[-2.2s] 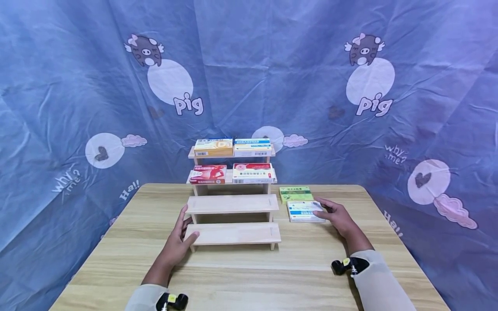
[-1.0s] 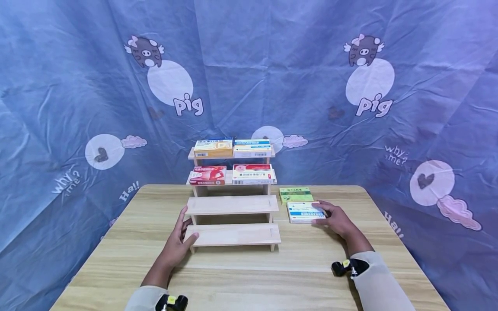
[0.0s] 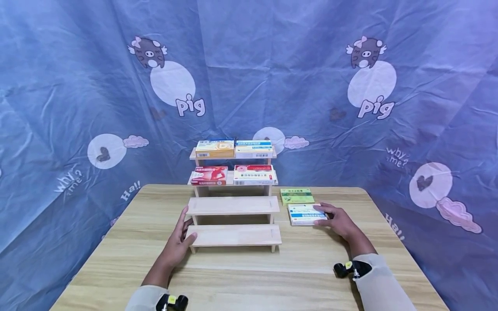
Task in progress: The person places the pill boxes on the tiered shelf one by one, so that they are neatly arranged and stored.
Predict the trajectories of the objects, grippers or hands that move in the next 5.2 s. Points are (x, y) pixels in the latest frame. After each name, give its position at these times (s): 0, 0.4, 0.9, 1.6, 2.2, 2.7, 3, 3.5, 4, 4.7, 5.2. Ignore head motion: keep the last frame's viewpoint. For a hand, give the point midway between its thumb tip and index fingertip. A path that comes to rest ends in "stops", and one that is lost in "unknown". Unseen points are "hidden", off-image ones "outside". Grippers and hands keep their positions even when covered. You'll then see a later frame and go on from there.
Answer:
white and blue pill box: (308, 214) (309, 215) (309, 211) (311, 205) (312, 199) (315, 191) (315, 186) (314, 183) (316, 179) (309, 178) (300, 182)
right hand: (320, 216) (321, 216) (323, 213) (325, 208) (327, 203) (331, 196) (332, 193) (331, 189) (333, 186) (326, 187) (319, 190)

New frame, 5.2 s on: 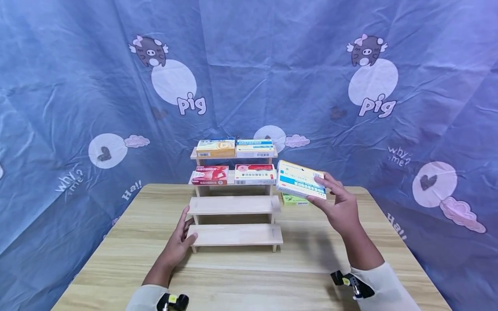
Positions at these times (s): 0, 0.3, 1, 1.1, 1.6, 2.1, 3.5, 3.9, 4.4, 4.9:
white and blue pill box: (301, 181) (291, 184) (253, 199) (248, 200) (232, 201) (221, 205) (212, 202) stops
right hand: (320, 189) (308, 193) (268, 205) (263, 206) (246, 206) (234, 209) (223, 204) stops

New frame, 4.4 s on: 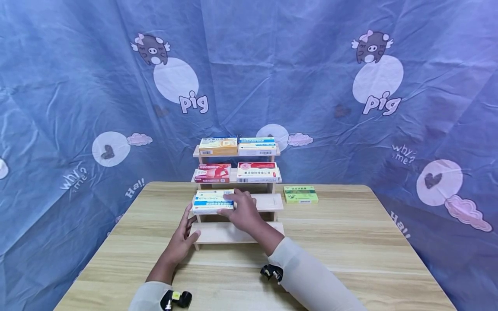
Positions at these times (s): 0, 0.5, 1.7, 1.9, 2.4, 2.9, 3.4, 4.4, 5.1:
right hand: (223, 205) (223, 205) (227, 206) (232, 207) (244, 209) (259, 208) (277, 203) (298, 193) (306, 193)

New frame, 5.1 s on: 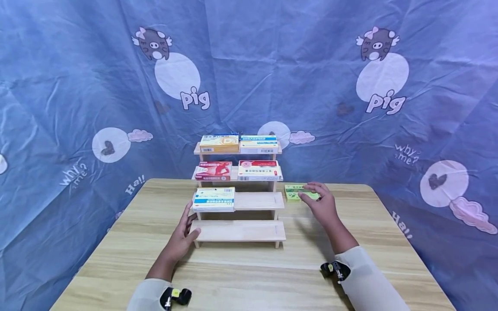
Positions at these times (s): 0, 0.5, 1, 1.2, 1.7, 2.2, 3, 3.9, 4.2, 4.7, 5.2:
green pill box: (300, 192) (300, 192) (300, 192) (300, 192) (300, 192) (300, 192) (301, 192) (301, 193) (302, 192) (306, 186) (308, 181)
right hand: (307, 192) (311, 193) (313, 191) (314, 190) (313, 191) (311, 193) (310, 195) (311, 195) (312, 194) (316, 188) (319, 185)

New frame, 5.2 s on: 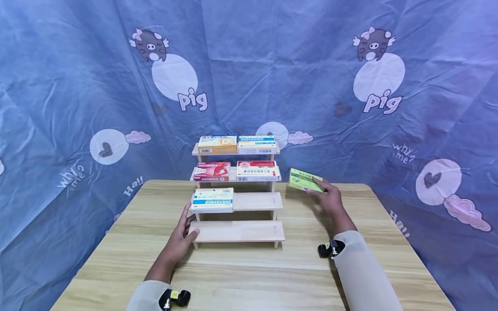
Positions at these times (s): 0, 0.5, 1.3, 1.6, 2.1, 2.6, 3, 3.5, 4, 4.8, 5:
green pill box: (306, 181) (305, 178) (308, 180) (307, 182) (309, 189) (305, 194) (303, 197) (293, 199) (281, 198) (270, 197) (266, 198)
right hand: (317, 184) (317, 182) (320, 184) (320, 186) (321, 193) (318, 197) (316, 200) (307, 202) (295, 201) (281, 200) (278, 200)

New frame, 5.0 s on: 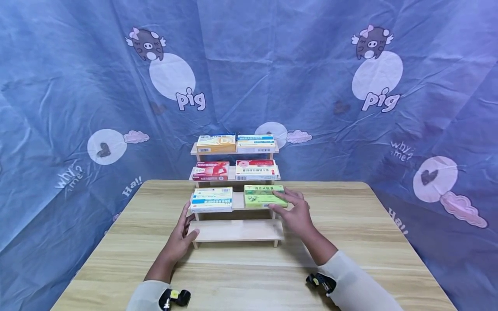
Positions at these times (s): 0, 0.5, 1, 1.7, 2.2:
right hand: (277, 199) (271, 200) stops

